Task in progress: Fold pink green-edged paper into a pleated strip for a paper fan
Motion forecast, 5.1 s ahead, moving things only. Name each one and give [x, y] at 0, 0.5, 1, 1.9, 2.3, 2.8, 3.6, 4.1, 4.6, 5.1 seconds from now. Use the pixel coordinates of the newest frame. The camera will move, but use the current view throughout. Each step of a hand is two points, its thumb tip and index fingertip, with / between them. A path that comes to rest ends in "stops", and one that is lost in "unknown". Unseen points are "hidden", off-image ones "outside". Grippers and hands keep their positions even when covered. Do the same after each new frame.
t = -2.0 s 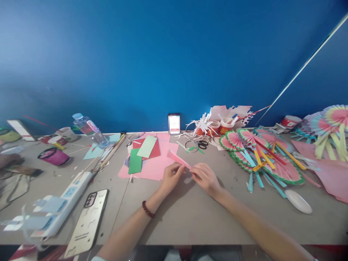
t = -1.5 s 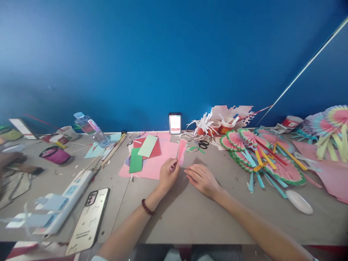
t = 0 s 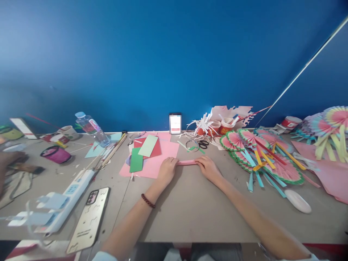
left hand: [175, 163]/[178, 164] [177, 163]/[178, 165] [177, 163]/[178, 164] [176, 165]/[176, 167] [174, 169]/[177, 168] [186, 176]/[181, 164] [174, 169]/[178, 164] [174, 166]/[176, 166] [175, 170]/[178, 168] [178, 170]/[181, 163]
right hand: [197, 162]/[193, 163] [197, 159]/[195, 161] [196, 161]/[194, 161] [198, 165]/[197, 167] [199, 169]/[196, 167] [201, 170]/[194, 164] [194, 174]/[191, 165] stops

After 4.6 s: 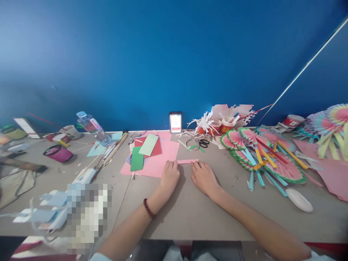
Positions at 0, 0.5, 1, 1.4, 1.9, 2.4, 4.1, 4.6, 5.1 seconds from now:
pink green-edged pleated paper: [186, 162] [186, 161] [186, 162] [186, 162] [186, 162] [186, 162] [188, 181] stops
left hand: [176, 169]/[178, 167] [179, 169]/[181, 162] [174, 163]/[177, 162] [174, 164]/[176, 164] [178, 171]/[178, 164] [180, 174]/[181, 163] [194, 169]/[196, 173] stops
right hand: [194, 173]/[190, 162] [193, 170]/[189, 163] [195, 161]/[193, 162] [196, 162]/[193, 162] [200, 168]/[193, 163] [201, 171]/[192, 164] [194, 164]/[194, 162] stops

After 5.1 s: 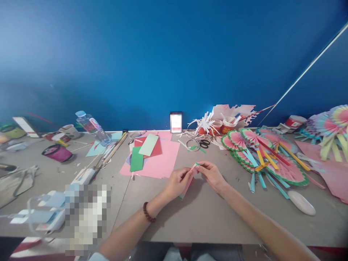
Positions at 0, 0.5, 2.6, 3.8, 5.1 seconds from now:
pink green-edged pleated paper: [189, 181] [189, 182] [193, 176] [190, 175] [192, 170]

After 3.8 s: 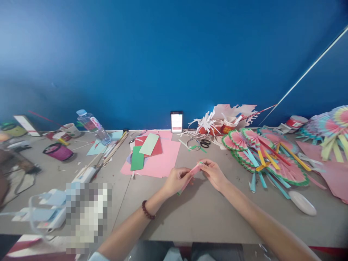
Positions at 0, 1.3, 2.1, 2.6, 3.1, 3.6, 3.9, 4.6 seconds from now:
pink green-edged pleated paper: [190, 175] [193, 170] [193, 172] [194, 172] [196, 168] [196, 167] stops
right hand: [198, 165]/[199, 165] [198, 165]/[198, 166] [196, 166]/[197, 167] [194, 170]/[193, 168] [197, 165]/[197, 164] [197, 164]/[199, 165] [201, 162]/[201, 163] [201, 162]/[201, 162]

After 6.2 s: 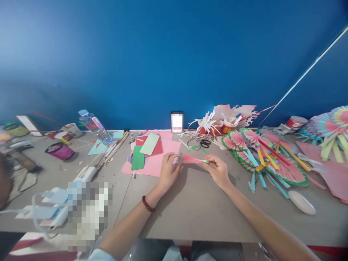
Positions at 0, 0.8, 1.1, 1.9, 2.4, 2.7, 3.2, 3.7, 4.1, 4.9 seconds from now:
left hand: [180, 162]/[181, 159] [183, 163]/[185, 163] [183, 166]/[186, 165] [183, 165]/[184, 166] [183, 167]/[184, 168] [181, 166]/[185, 167] [182, 167]/[185, 167] [181, 166]/[182, 168] stops
right hand: [202, 162]/[205, 165] [197, 169]/[189, 165] [198, 165]/[191, 161] [197, 165]/[195, 166] [195, 165]/[197, 169] [196, 165]/[196, 168] [197, 166]/[195, 167] [198, 165]/[196, 168] [198, 162]/[196, 164] [198, 160]/[196, 163]

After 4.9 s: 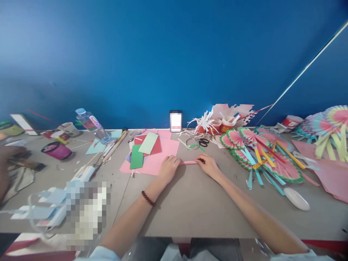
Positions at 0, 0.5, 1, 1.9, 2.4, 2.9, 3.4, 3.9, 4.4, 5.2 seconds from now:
left hand: [180, 164]/[180, 164] [179, 163]/[180, 163] [179, 162]/[180, 163] [187, 166]/[187, 164] [185, 164]/[186, 166] [186, 166]/[187, 169] stops
right hand: [196, 159]/[195, 162] [195, 162]/[193, 161] [196, 160]/[192, 162] [194, 163]/[192, 166] [194, 165]/[190, 166] [192, 168]/[190, 167] [191, 166]/[191, 169] [194, 164]/[192, 164] [193, 165]/[190, 166] [191, 167]/[191, 168]

